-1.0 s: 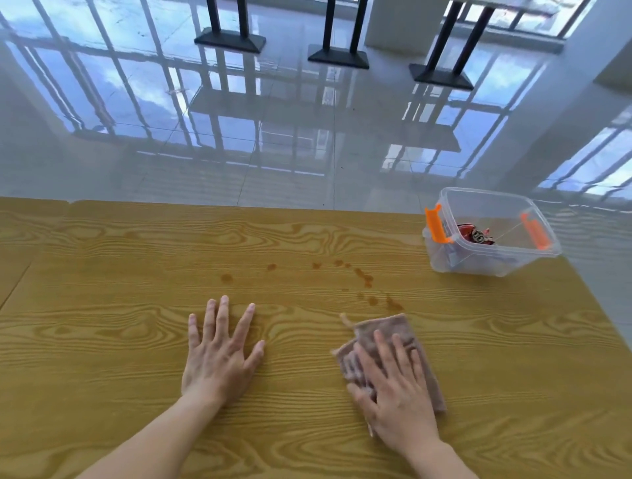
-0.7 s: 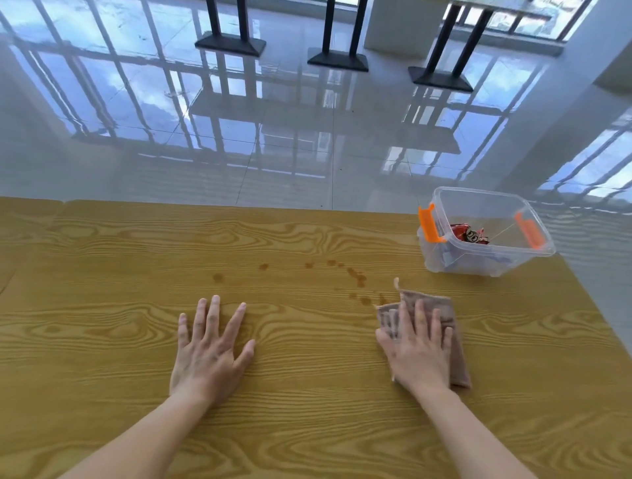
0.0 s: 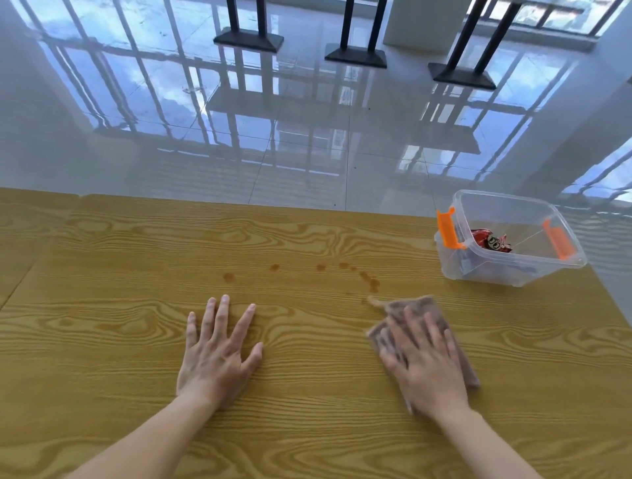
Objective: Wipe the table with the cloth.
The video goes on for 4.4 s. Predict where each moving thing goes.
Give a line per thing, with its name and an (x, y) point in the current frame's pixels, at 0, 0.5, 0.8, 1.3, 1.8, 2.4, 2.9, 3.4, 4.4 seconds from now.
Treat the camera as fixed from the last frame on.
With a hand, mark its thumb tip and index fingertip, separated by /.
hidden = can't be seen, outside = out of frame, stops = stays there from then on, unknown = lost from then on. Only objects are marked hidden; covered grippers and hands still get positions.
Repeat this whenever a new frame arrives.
brown folded cloth: (422, 349) (415, 319) (401, 345) (398, 309) (385, 294) (383, 271) (354, 266) (340, 276) (294, 268)
left hand: (259, 342)/(247, 303) (260, 342)/(248, 303) (260, 343)/(249, 303) (260, 342)/(250, 304) (259, 343)/(249, 304) (259, 343)/(250, 304) (258, 343)/(249, 305) (258, 342)/(250, 305) (206, 330)/(189, 294)
right hand: (386, 350)/(395, 315) (377, 304)/(390, 280) (363, 363)/(371, 321) (365, 321)/(364, 290) (352, 310)/(352, 279) (347, 266)/(357, 244) (316, 261)/(326, 239) (298, 279)/(311, 252) (252, 273)/(264, 245)

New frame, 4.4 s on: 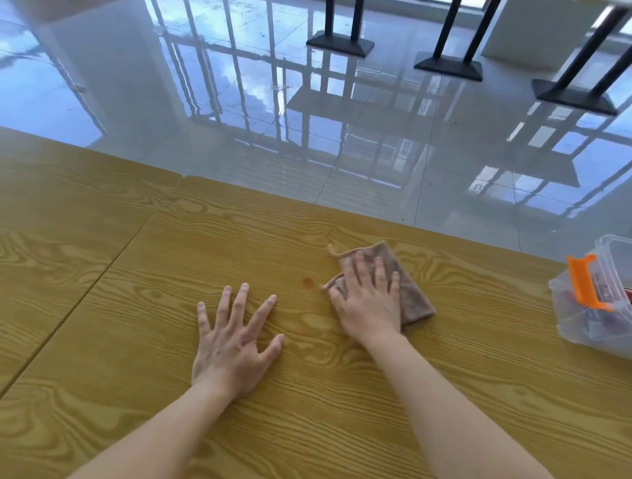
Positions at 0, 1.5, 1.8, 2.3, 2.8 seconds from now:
brown folded cloth: (379, 287) (358, 290) (294, 274) (266, 287) (196, 257)
left hand: (282, 334)/(269, 292) (268, 331)/(258, 299) (259, 329)/(258, 299) (171, 308)/(168, 277) (195, 284)/(192, 251)
right hand: (335, 284)/(349, 255) (318, 286)/(330, 259) (259, 293)/(256, 265) (223, 305)/(235, 272) (205, 286)/(216, 253)

